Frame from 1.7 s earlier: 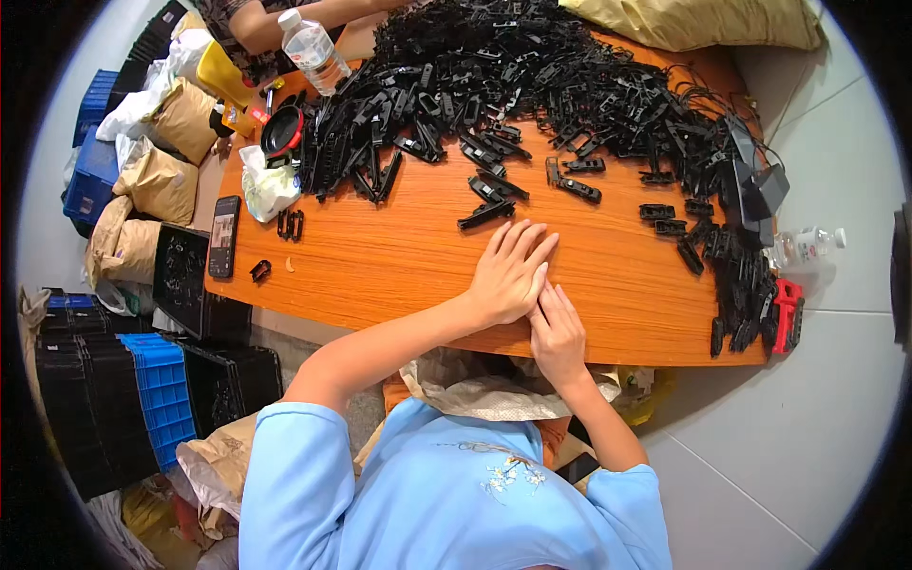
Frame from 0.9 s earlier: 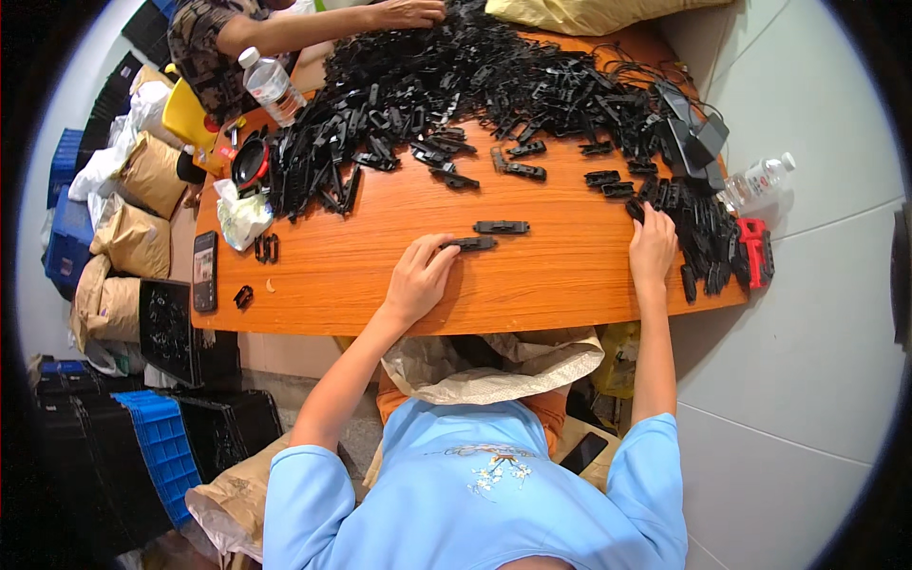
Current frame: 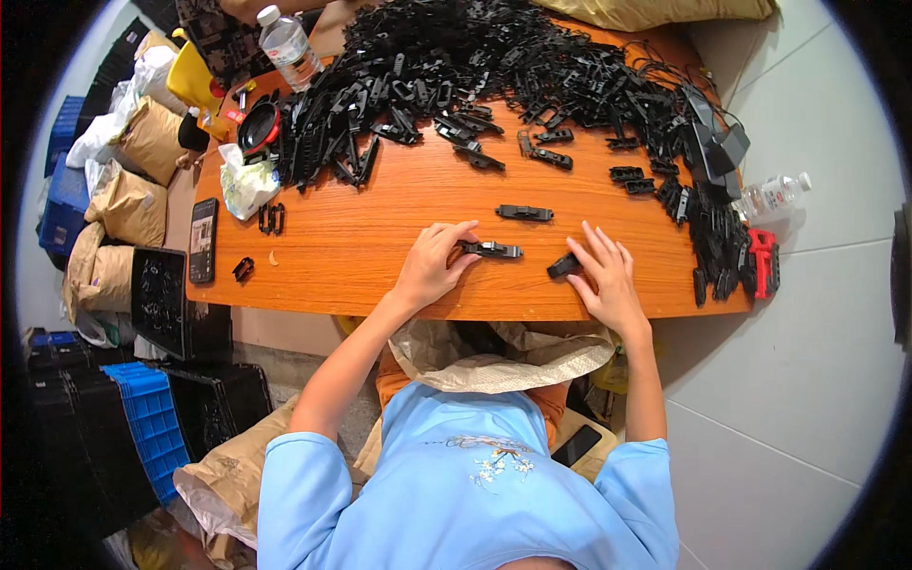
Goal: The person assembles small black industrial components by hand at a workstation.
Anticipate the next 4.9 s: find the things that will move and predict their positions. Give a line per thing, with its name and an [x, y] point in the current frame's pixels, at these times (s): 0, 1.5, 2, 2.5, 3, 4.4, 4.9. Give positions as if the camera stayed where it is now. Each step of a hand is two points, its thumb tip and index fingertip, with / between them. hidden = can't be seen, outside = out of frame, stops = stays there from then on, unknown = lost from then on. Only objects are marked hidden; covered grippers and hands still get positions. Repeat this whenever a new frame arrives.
long black plastic clip base: [492, 249] [475, 309] hidden hidden hidden hidden hidden
short black plastic clip cover: [564, 265] [481, 305] hidden hidden hidden hidden hidden
long black plastic clip base: [480, 160] [480, 160] [480, 160] [509, 199] [505, 202] [484, 206] [517, 236]
short black plastic clip cover: [640, 187] [640, 187] [640, 187] [634, 187] [616, 226] [498, 207] [525, 237]
left hand: [472, 258]/[475, 224] [513, 224]/[514, 178] [484, 197]/[481, 171] [499, 200]/[509, 184] [482, 205]/[486, 178] [481, 216]/[484, 181] [515, 194]/[516, 175]
right hand: [577, 275]/[573, 240] [501, 318]/[490, 295] [512, 352]/[503, 331] [632, 201]/[641, 180] [608, 240]/[618, 220] [516, 221]/[512, 194] [522, 238]/[514, 213]

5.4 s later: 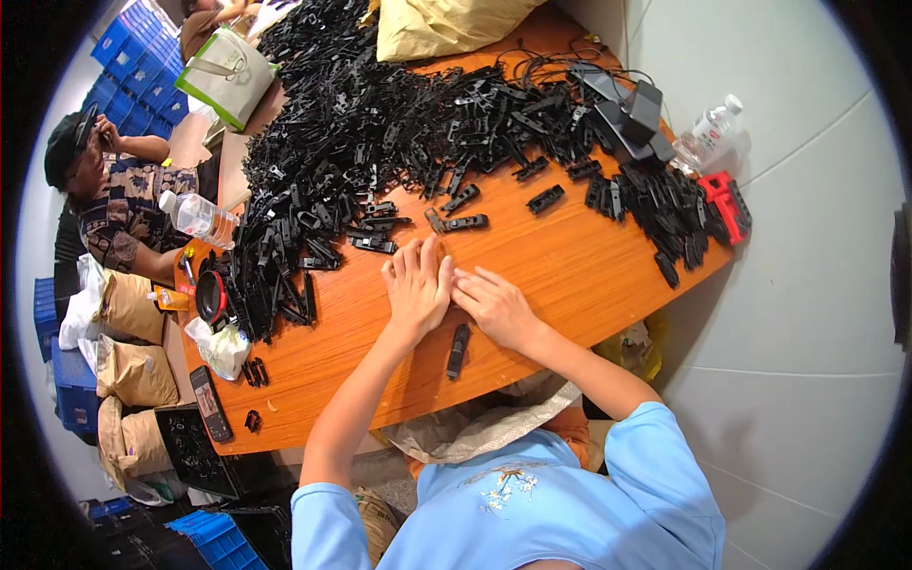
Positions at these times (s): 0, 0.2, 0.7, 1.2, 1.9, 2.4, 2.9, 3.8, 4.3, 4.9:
short black plastic clip cover: [544, 199] [544, 199] [539, 250] [531, 300] [464, 347] hidden hidden hidden hidden hidden
left hand: [442, 264]/[430, 238] [418, 284]/[410, 260] [429, 325]/[425, 306] [466, 356]/[435, 333] [462, 350]/[436, 305] [502, 314]/[495, 283] [473, 302]/[456, 269] [395, 270]/[353, 264] [446, 277]/[426, 248] [469, 319]/[467, 306]
right hand: [468, 308]/[452, 287] [538, 337]/[526, 316] [553, 207]/[541, 196] [536, 300]/[538, 277] [484, 350]/[466, 329] [498, 356]/[483, 341] [500, 362]/[477, 355] [511, 397]/[497, 385] [694, 224]/[710, 216] [596, 228]/[625, 219]

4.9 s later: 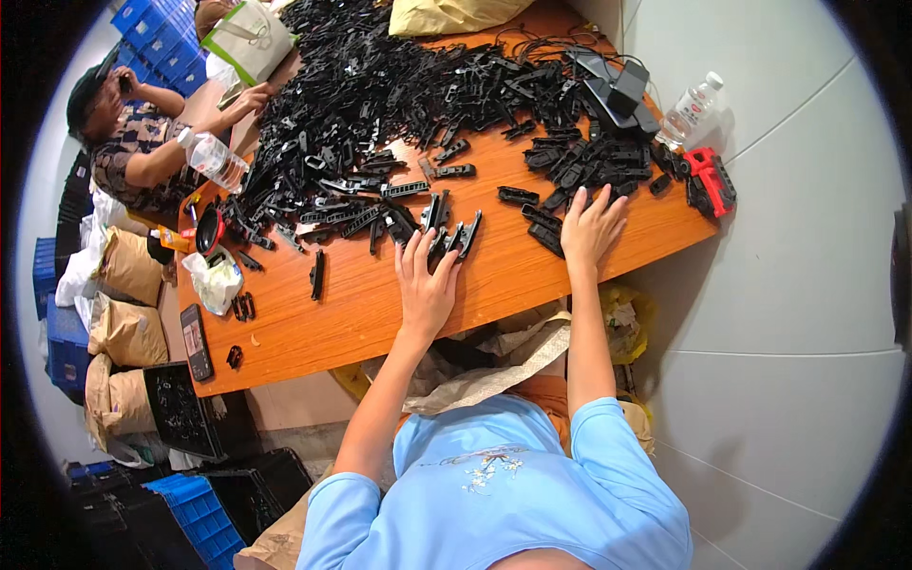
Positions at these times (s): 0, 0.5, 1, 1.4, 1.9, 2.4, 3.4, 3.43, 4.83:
long black plastic clip base: hidden [479, 247] [464, 287] [436, 305] hidden hidden hidden hidden hidden
short black plastic clip cover: [547, 238] [539, 246] [539, 246] [454, 302] hidden hidden hidden hidden hidden
long black plastic clip base: hidden hidden [432, 249] [432, 249] [432, 249] [436, 264] [442, 294] [436, 295] [458, 295]
short black plastic clip cover: [542, 219] [542, 219] [542, 219] [542, 219] [542, 219] [542, 219] [452, 283] [445, 287] [488, 275]
left hand: [455, 267]/[454, 252] [465, 261]/[458, 250] [450, 308]/[442, 285] [435, 312]/[421, 275] [481, 301]/[487, 262] [462, 278]/[451, 247] [439, 305]/[427, 295] [437, 306]/[425, 295] [444, 309]/[441, 292]
right hand: [583, 192]/[612, 188] [538, 255]/[547, 239] [540, 257]/[545, 239] [472, 310]/[450, 289] [474, 319]/[472, 311] [493, 344]/[471, 335] [466, 292]/[458, 270] [464, 296]/[454, 274] [505, 289]/[493, 262]

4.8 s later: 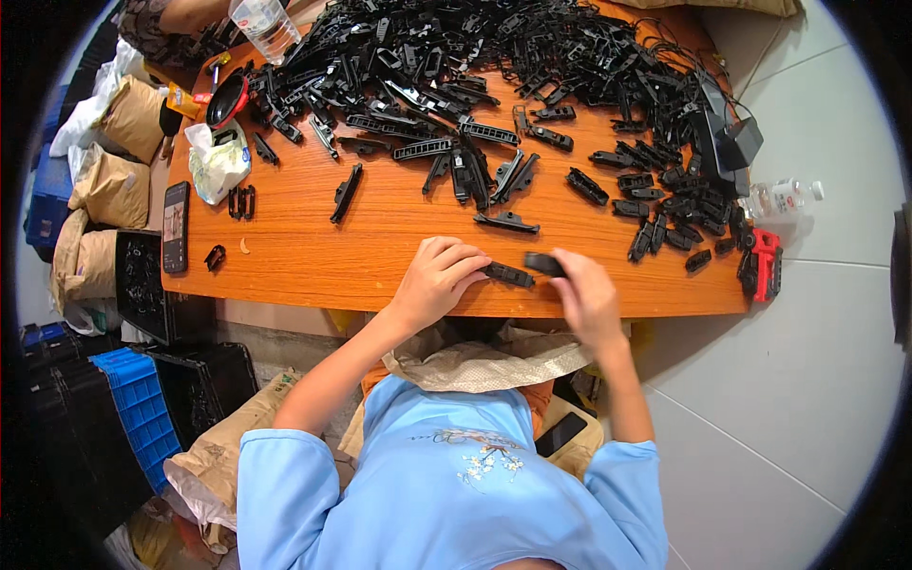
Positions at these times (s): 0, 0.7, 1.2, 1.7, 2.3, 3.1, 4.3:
long black plastic clip base: [506, 222] [506, 222] [508, 231] [510, 240] [487, 252] [476, 263] hidden
short black plastic clip cover: [587, 187] [587, 187] [587, 187] [587, 187] [585, 245] [494, 264] hidden
left hand: [479, 278]/[485, 261] [536, 274]/[552, 230] [526, 260]/[537, 215] [468, 253]/[486, 240] [474, 266]/[485, 231] [469, 270]/[480, 240] [526, 236]/[523, 210]
right hand: [552, 283]/[555, 253] [512, 308]/[514, 290] [512, 302]/[504, 279] [575, 213]/[584, 180] [582, 246]/[591, 229] [503, 278]/[498, 244] [513, 288]/[504, 266]

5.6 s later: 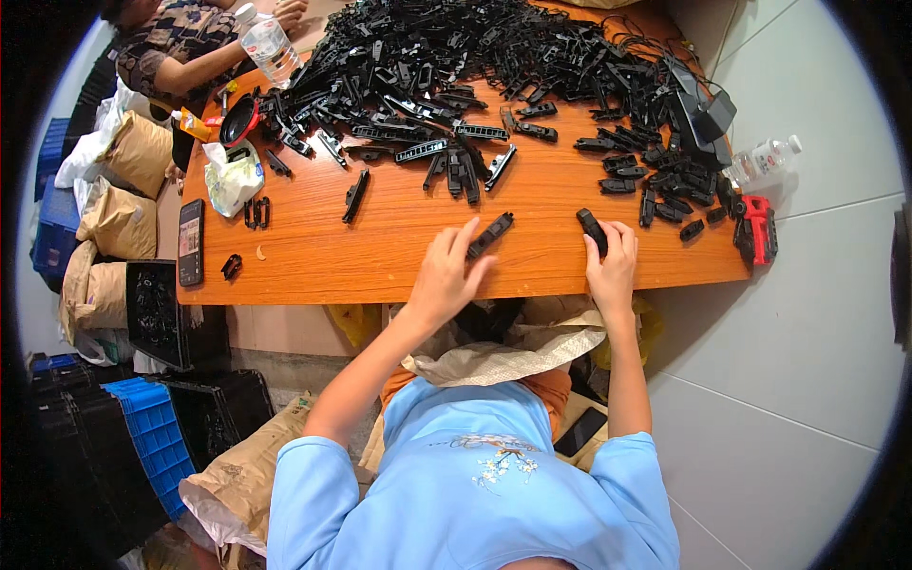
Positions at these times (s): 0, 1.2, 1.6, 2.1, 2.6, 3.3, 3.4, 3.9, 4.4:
short black plastic clip cover: [591, 231] [539, 258] hidden hidden hidden hidden hidden hidden hidden
long black plastic clip base: [500, 167] [500, 167] [500, 167] [508, 167] [529, 225] [499, 240] [500, 247] [476, 251] hidden
short black plastic clip cover: [617, 185] [617, 185] [617, 185] [617, 185] [608, 190] [597, 218] [586, 219] [490, 252] hidden
left hand: [486, 261]/[477, 221] [521, 253]/[531, 207] [543, 239]/[546, 205] [493, 188]/[495, 164] [510, 253]/[520, 223] [494, 245]/[507, 203] [496, 257]/[501, 209] [486, 269]/[473, 208] [524, 250]/[529, 223]
right hand: [591, 237]/[602, 223] [536, 270]/[523, 250] [535, 273]/[527, 260] [527, 309]/[506, 298] [589, 202]/[607, 188] [593, 230]/[607, 211] [586, 234]/[597, 216] [510, 273]/[494, 246] [514, 284]/[505, 271]

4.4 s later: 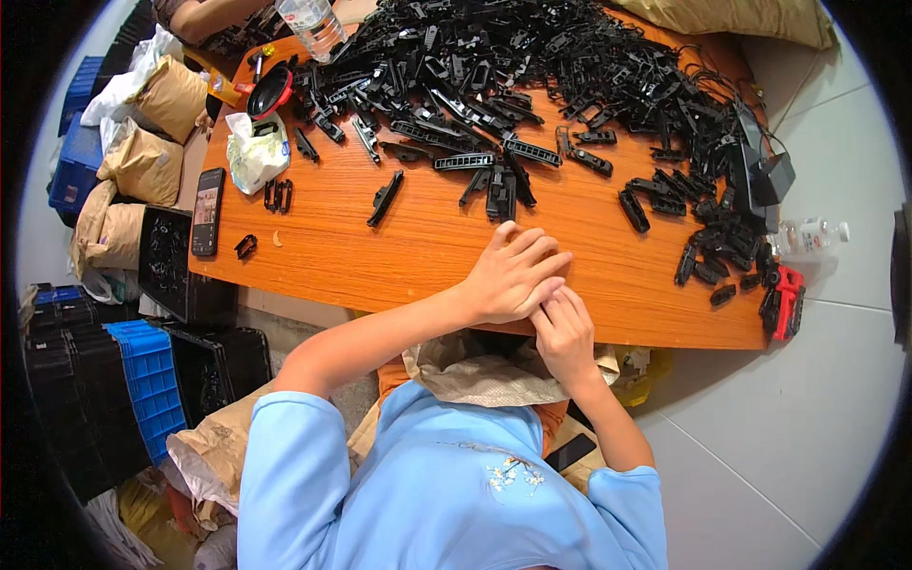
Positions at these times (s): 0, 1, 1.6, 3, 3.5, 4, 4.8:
long black plastic clip base: [385, 198] [385, 198] [385, 198] [409, 207] [467, 270] [487, 287] hidden
short black plastic clip cover: [633, 209] [633, 209] [633, 209] [633, 209] [623, 245] [502, 289] hidden
left hand: [554, 285]/[565, 256] [548, 266]/[563, 231] [511, 235]/[511, 200] [398, 227]/[400, 213] [454, 288]/[457, 271] [485, 291]/[500, 245] [536, 292]/[550, 257]
right hand: [536, 315]/[530, 300] [538, 303]/[531, 283] [538, 300]/[526, 278] [614, 242]/[626, 221] [610, 249]/[624, 230] [514, 302]/[510, 278] [520, 319]/[518, 303]

